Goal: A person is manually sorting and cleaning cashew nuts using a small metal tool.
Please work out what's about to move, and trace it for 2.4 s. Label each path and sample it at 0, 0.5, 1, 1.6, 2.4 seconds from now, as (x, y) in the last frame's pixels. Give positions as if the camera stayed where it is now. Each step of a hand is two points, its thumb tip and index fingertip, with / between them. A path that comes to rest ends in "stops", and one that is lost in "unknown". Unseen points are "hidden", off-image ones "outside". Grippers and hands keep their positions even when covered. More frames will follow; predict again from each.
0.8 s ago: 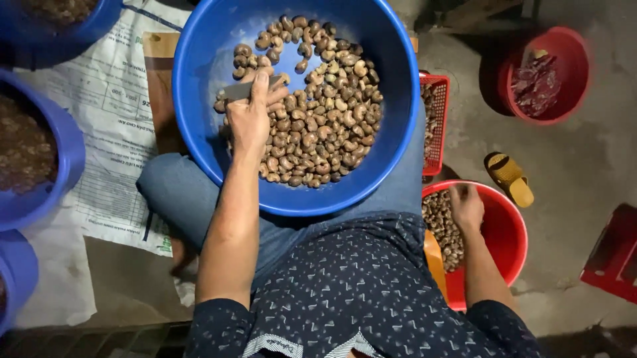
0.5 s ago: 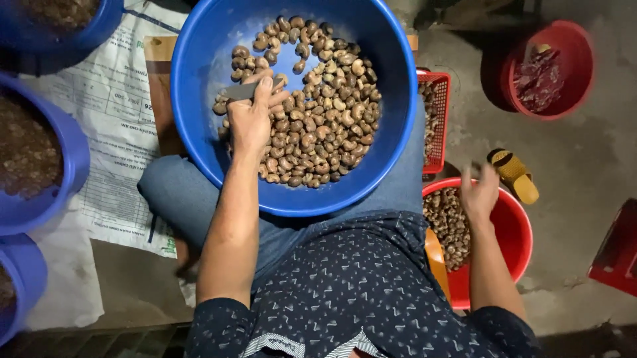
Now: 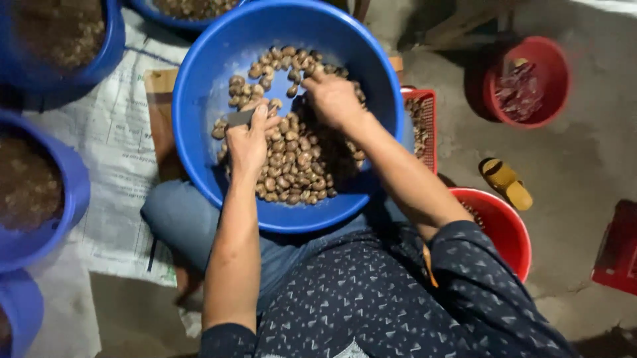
right hand: (314, 92)/(307, 88) (299, 104)/(305, 97) (285, 104)/(276, 103) (285, 109)/(274, 108) (288, 108)/(283, 96)

